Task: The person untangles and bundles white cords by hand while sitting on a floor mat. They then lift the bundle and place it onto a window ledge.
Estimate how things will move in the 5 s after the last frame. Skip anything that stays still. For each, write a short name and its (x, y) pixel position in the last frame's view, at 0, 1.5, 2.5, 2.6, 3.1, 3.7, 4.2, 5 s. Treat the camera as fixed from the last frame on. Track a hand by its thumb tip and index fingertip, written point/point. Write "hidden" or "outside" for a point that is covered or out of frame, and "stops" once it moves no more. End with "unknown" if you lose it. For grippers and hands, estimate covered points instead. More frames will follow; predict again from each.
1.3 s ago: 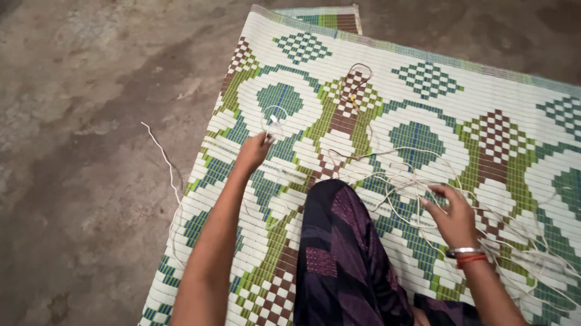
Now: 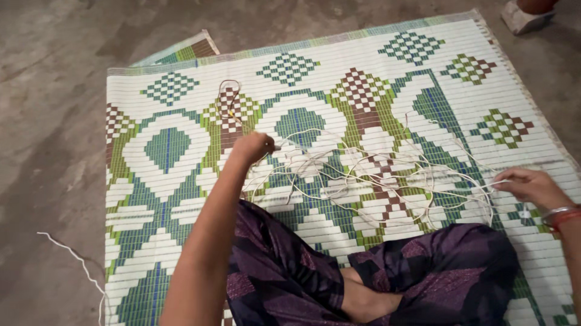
bundle of white cords: (372, 177) (372, 177) (372, 177) (372, 177) (372, 177) (372, 177) (374, 173) (375, 162)
brown cable with yellow tape: (229, 100) (236, 99) (460, 83) (457, 86) (412, 150) hidden hidden hidden
left hand: (278, 150)/(271, 151) (260, 120)/(263, 125) (392, 84)/(391, 83) (379, 88)/(367, 89) (313, 135)/(303, 140) (367, 176)/(361, 135) (374, 170)/(366, 150) (365, 159)/(363, 160)
right hand: (498, 185)/(495, 184) (414, 185)/(408, 169) (543, 83)/(542, 82) (571, 92)/(571, 94) (547, 170)/(553, 179) (439, 184)/(450, 163) (370, 191)/(385, 159) (381, 165)/(387, 155)

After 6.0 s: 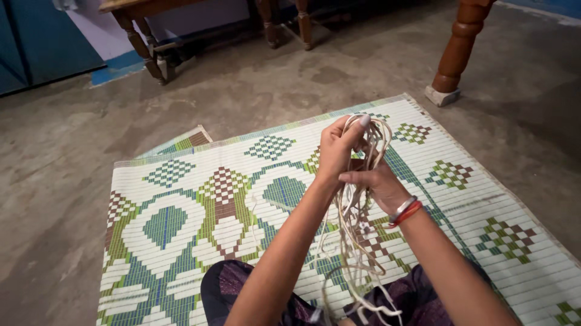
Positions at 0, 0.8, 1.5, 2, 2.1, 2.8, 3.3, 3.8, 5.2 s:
bundle of white cords: (361, 168) (370, 159) (341, 183) (366, 190) (367, 195) (375, 212) (379, 197) (369, 204) (354, 207)
left hand: (366, 116)/(367, 126) (370, 207)/(362, 173) (339, 191)/(341, 184) (374, 191)/(373, 173) (377, 182)/(380, 171) (394, 177)/(382, 167) (386, 233)/(364, 169) (371, 227)/(360, 189) (333, 218)/(338, 209)
right hand: (344, 179)/(347, 142) (359, 138)/(368, 143) (401, 178)/(445, 141) (365, 195)/(360, 171) (378, 204)/(369, 163) (371, 203)/(374, 183) (381, 191)/(380, 174) (359, 192)/(364, 173) (351, 186)/(348, 184)

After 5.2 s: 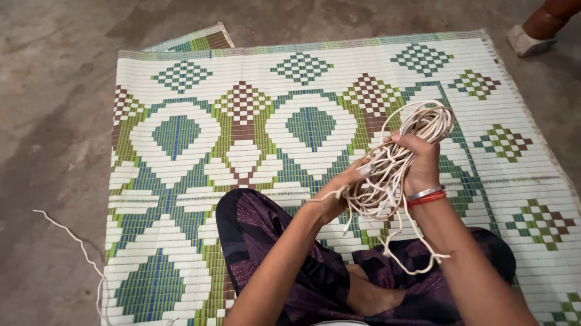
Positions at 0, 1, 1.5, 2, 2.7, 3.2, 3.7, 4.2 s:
bundle of white cords: (398, 163) (359, 158) (263, 163) (286, 167) (374, 177) (373, 190) (368, 186) (359, 189)
short white cord: (93, 264) (93, 264) (91, 266) (94, 218) (313, 171) (390, 137) (388, 129) (392, 145)
left hand: (369, 171)/(373, 161) (328, 166)/(336, 161) (119, 252)/(110, 255) (124, 214)/(119, 212) (353, 165)/(362, 170) (367, 198)/(376, 185) (373, 193)/(377, 184) (364, 188)/(367, 189)
right hand: (398, 137)/(395, 134) (353, 133)/(348, 137) (248, 140)/(248, 144) (276, 149)/(273, 153) (372, 161)/(379, 142) (366, 169)/(381, 158) (351, 168)/(364, 155) (400, 149)/(389, 150)

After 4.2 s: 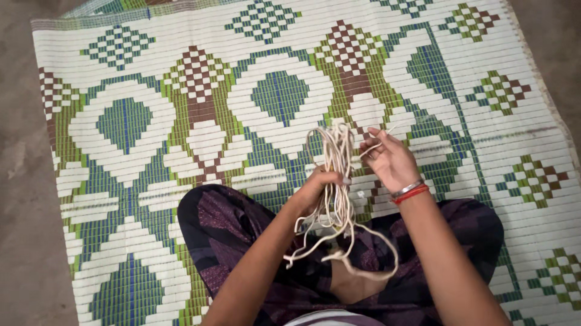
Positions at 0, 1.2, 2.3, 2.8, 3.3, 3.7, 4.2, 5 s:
bundle of white cords: (336, 181) (329, 183) (332, 182) (330, 185) (329, 192) (333, 185) stops
short white cord: (370, 149) (309, 135) (307, 145) (289, 147) (300, 161) (289, 176) (298, 166) (305, 165)
left hand: (341, 180)/(345, 180) (328, 181)/(326, 181) (304, 178)/(309, 182) (329, 157)/(332, 156) (345, 159)/(350, 157) (338, 165)/(336, 157) (275, 168)/(271, 171) (297, 165)/(292, 162)
right hand: (383, 129)/(369, 129) (338, 170)/(329, 164) (324, 172)/(339, 164) (323, 175)/(331, 162) (320, 179)/(331, 178) (333, 170)/(336, 174) stops

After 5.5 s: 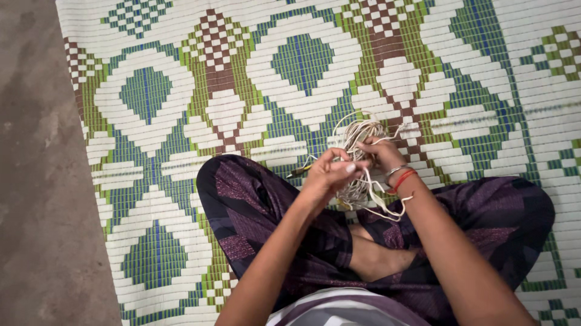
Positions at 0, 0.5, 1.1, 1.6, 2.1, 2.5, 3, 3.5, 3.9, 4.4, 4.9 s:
short white cord: (361, 168) (349, 194) (332, 157) (361, 167) (351, 151) (351, 152) (342, 157) (346, 157) (348, 156) (352, 153) (361, 153)
left hand: (350, 168)/(346, 161) (369, 179)/(350, 167) (332, 153)/(340, 143) (345, 170)/(346, 171) (333, 163)/(331, 163) (334, 165)/(332, 165) (339, 177)/(336, 179) (340, 177)/(338, 180) (335, 175)/(334, 173) (339, 168)/(340, 168) (356, 153)/(356, 147)
right hand: (358, 143)/(361, 148) (356, 147)/(359, 150) (354, 146)/(358, 151) (354, 145)/(357, 148) (361, 141)/(360, 144) (360, 144)/(358, 144) (357, 149)/(356, 152) (364, 155)/(365, 151) (372, 157)/(369, 151) (370, 160)/(367, 155) (374, 158)/(371, 157)

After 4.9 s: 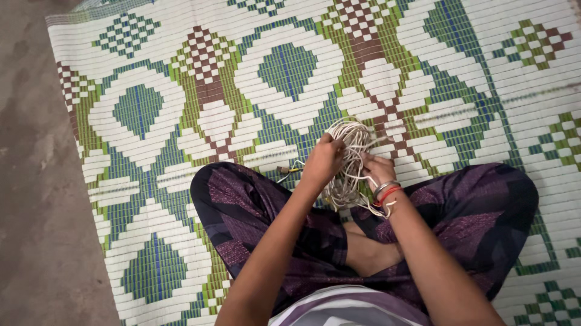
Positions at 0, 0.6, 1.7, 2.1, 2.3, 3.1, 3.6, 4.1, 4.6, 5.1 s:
bundle of white cords: (348, 161) (348, 160) (347, 157) (344, 158) (348, 157) (352, 157) (351, 159) (350, 160) (361, 155) (361, 154)
short white cord: (350, 152) (364, 152) (361, 157) (358, 159) (361, 156) (353, 155) (359, 161) (351, 161) (360, 161) (358, 156)
left hand: (343, 152)/(342, 146) (361, 156)/(362, 144) (349, 162)/(344, 154) (352, 165)/(347, 151) (351, 164)/(345, 153) (346, 158)/(345, 152) (341, 151)/(344, 146) (318, 155)/(323, 161) (315, 164)/(321, 175) (304, 166)/(310, 175)
right hand: (363, 157)/(361, 156) (365, 159)/(360, 157) (386, 147)/(383, 152) (373, 152)/(372, 153) (388, 145)/(389, 148) (362, 154)/(362, 153) (373, 156)/(374, 156) (379, 153)/(375, 151) (388, 140)/(385, 139) (389, 129)/(386, 127)

